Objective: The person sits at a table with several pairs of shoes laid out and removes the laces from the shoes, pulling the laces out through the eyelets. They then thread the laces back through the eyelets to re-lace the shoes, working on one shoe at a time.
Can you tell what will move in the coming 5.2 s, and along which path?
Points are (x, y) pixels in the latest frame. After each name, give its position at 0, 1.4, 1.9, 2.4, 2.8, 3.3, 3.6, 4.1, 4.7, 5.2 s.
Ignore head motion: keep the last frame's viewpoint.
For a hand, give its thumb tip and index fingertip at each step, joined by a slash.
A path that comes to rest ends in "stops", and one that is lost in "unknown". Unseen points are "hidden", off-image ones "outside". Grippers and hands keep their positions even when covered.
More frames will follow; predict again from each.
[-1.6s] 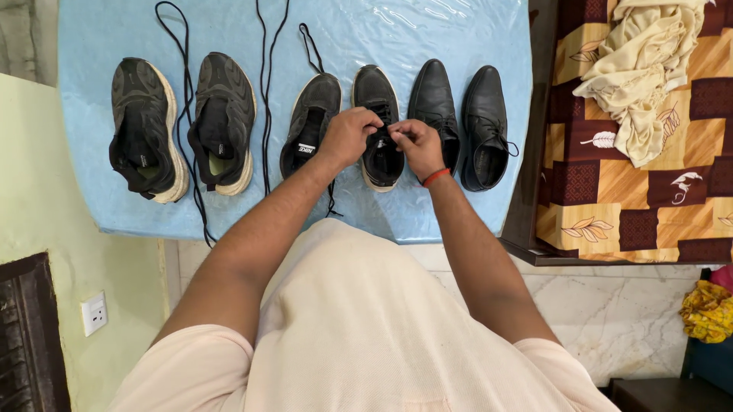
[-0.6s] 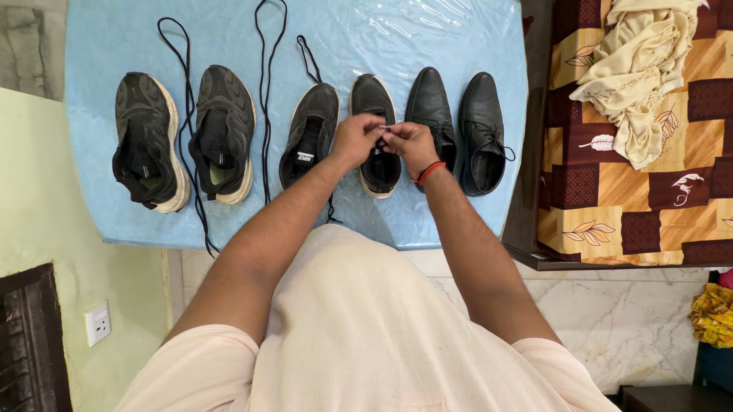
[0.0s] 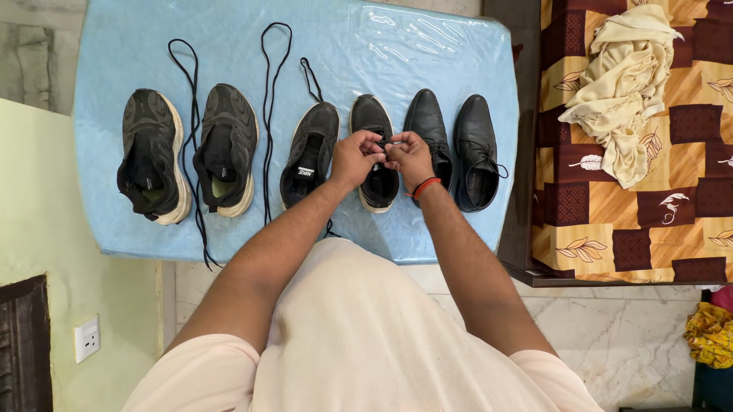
black shoelace: (312, 81) (312, 81) (312, 81) (312, 81) (312, 81) (343, 143) (340, 128) (335, 118) (344, 123) (344, 128)
black shoelace: (384, 143) (380, 155) (378, 158) (379, 145) stops
left hand: (382, 156)/(380, 140) (371, 149)/(370, 141) (370, 146)/(365, 142) (299, 168)/(287, 146) (294, 169)/(288, 159) (302, 167)/(293, 154) (309, 149)/(303, 134) (339, 133)/(347, 125) (265, 85)/(268, 78) (334, 113)/(336, 110)
right hand: (389, 145)/(392, 141) (391, 169)/(392, 166) (387, 176)/(391, 167) (391, 168)/(383, 154) (377, 170)/(366, 158) (348, 224)/(344, 224) (351, 171)/(349, 170) (341, 147)/(340, 143) (375, 163)/(388, 167) (333, 134)/(327, 111)

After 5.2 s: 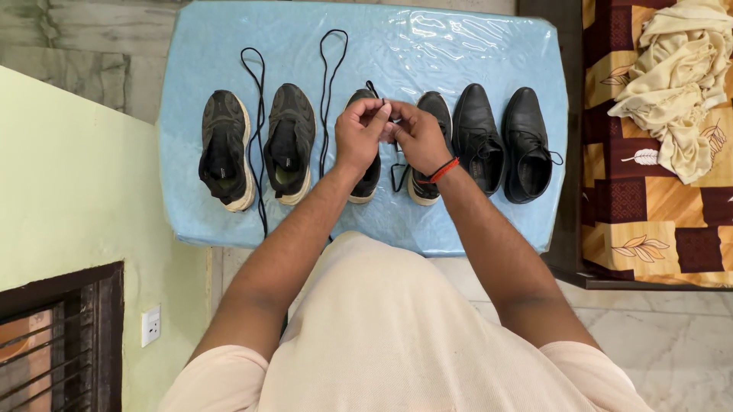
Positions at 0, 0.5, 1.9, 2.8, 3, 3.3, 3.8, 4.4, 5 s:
left hand: (387, 107)/(388, 105) (368, 146)/(358, 146) (372, 144)/(375, 138) (374, 144)/(372, 141) stops
right hand: (386, 127)/(381, 106) (462, 107)/(463, 109) (381, 132)/(380, 126) (381, 136)/(375, 133) (381, 134)/(376, 129) (378, 137)/(378, 128) (381, 136)/(379, 127) (385, 136)/(386, 128) (390, 137)/(392, 127)

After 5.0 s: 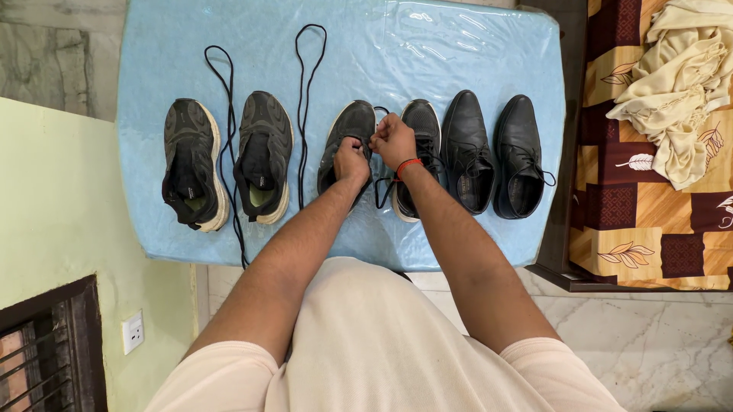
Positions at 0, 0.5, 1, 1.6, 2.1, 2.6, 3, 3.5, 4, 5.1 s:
black Nike sneaker with white sole: (347, 152) (347, 153) (348, 154) (355, 155) (360, 151) stops
left hand: (363, 144)/(360, 143) (365, 144)/(363, 140) (359, 142)/(358, 141) (354, 153)/(354, 151) (333, 151)/(334, 151) (348, 162)/(338, 148) (341, 162)/(337, 156) (341, 163)/(338, 156) (342, 157)/(341, 156) (335, 155)/(331, 154)
right hand: (376, 138)/(378, 127) (370, 138)/(372, 133) (363, 147)/(366, 136) (372, 141)/(375, 140) (382, 133)/(380, 127) (362, 154)/(363, 148) (355, 160)/(357, 158) (349, 159)/(352, 158) (352, 161)/(352, 161) (342, 169)/(340, 155)

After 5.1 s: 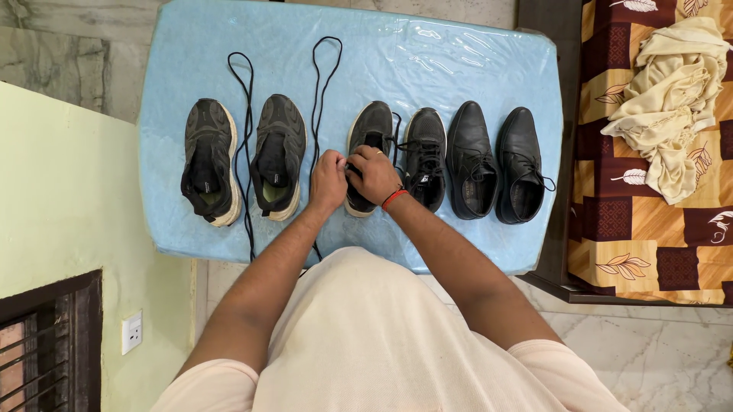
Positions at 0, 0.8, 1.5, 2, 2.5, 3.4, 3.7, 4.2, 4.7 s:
black shoelace: (395, 144) (383, 161) (388, 139) (386, 103) (420, 99) (392, 122) stops
left hand: (343, 161)/(340, 160) (336, 154)/(333, 162) (356, 178)/(347, 165) (390, 144)/(392, 142) (365, 151)/(377, 155) (354, 123)/(351, 123) (359, 136)/(356, 132) (363, 141)/(358, 137) (362, 143)/(354, 131)
right hand: (350, 174)/(349, 160) (371, 149)/(368, 132) (392, 125)/(385, 118) (388, 78)/(373, 45) (481, 38)/(492, 10) (399, 148)/(402, 140) (378, 151)/(372, 143) (372, 150)/(369, 147) (369, 150)/(370, 145)

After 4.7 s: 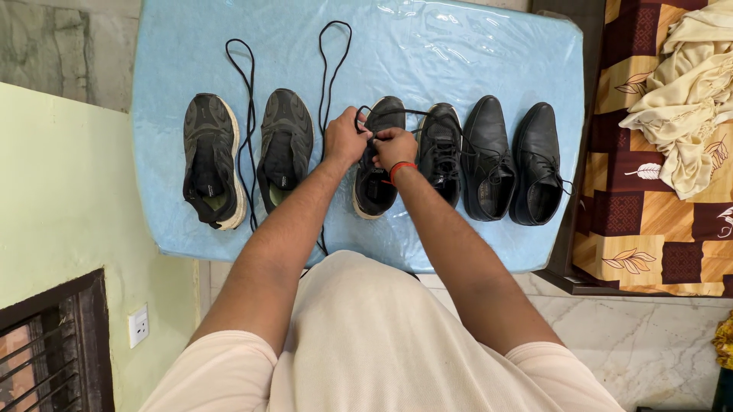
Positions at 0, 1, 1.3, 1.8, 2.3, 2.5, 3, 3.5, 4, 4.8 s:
black shoelace: (399, 111) (394, 113) (399, 134) (445, 248) (425, 238) (406, 195) (395, 167) (403, 170) (398, 192) (357, 179)
left hand: (369, 134)/(361, 122) (369, 173)/(355, 138) (372, 171)/(351, 131) (371, 163)/(348, 125) (390, 144)/(389, 137) (371, 145)/(367, 131) (366, 163)/(352, 131) (365, 164)/(348, 126) (376, 152)/(393, 133) (356, 153)/(352, 149)
right hand: (376, 141)/(376, 135) (374, 145)/(379, 142) (376, 194)/(379, 192) outside (553, 243)/(518, 235) (463, 103)/(467, 111) (384, 135)/(392, 134) (404, 161)/(413, 163) (403, 140)/(401, 144) (351, 179)/(350, 178)

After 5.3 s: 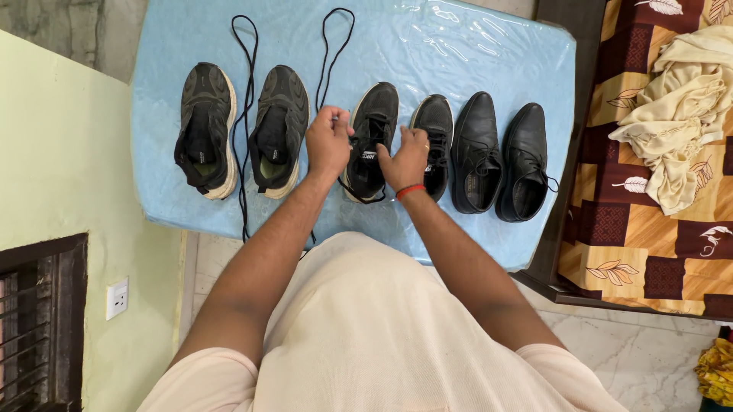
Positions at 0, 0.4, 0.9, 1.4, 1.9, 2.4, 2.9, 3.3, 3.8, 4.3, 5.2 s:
black shoelace: (353, 189) (371, 148) (383, 138) (388, 138) (395, 139) (447, 108) (546, 190) (440, 135) (388, 129) (378, 129) (380, 129)
left hand: (348, 113)/(348, 118) (375, 125)/(377, 121) (380, 134)/(380, 136) (387, 137)/(385, 136) (397, 148)/(388, 118) (398, 149)/(393, 120) (395, 145)/(390, 115) (376, 149)/(359, 120) (385, 143)/(365, 133) (386, 142)/(369, 142) (374, 141)/(364, 124)
right hand: (382, 145)/(401, 128) (381, 153)/(392, 139) (393, 145)/(392, 137) (395, 131)/(392, 131) (403, 128)/(405, 130) (558, 52)/(545, 59) (671, 210)/(672, 215) (503, 98)/(478, 86) (388, 126)/(382, 122) (385, 139)/(369, 114) (375, 132)/(376, 131)

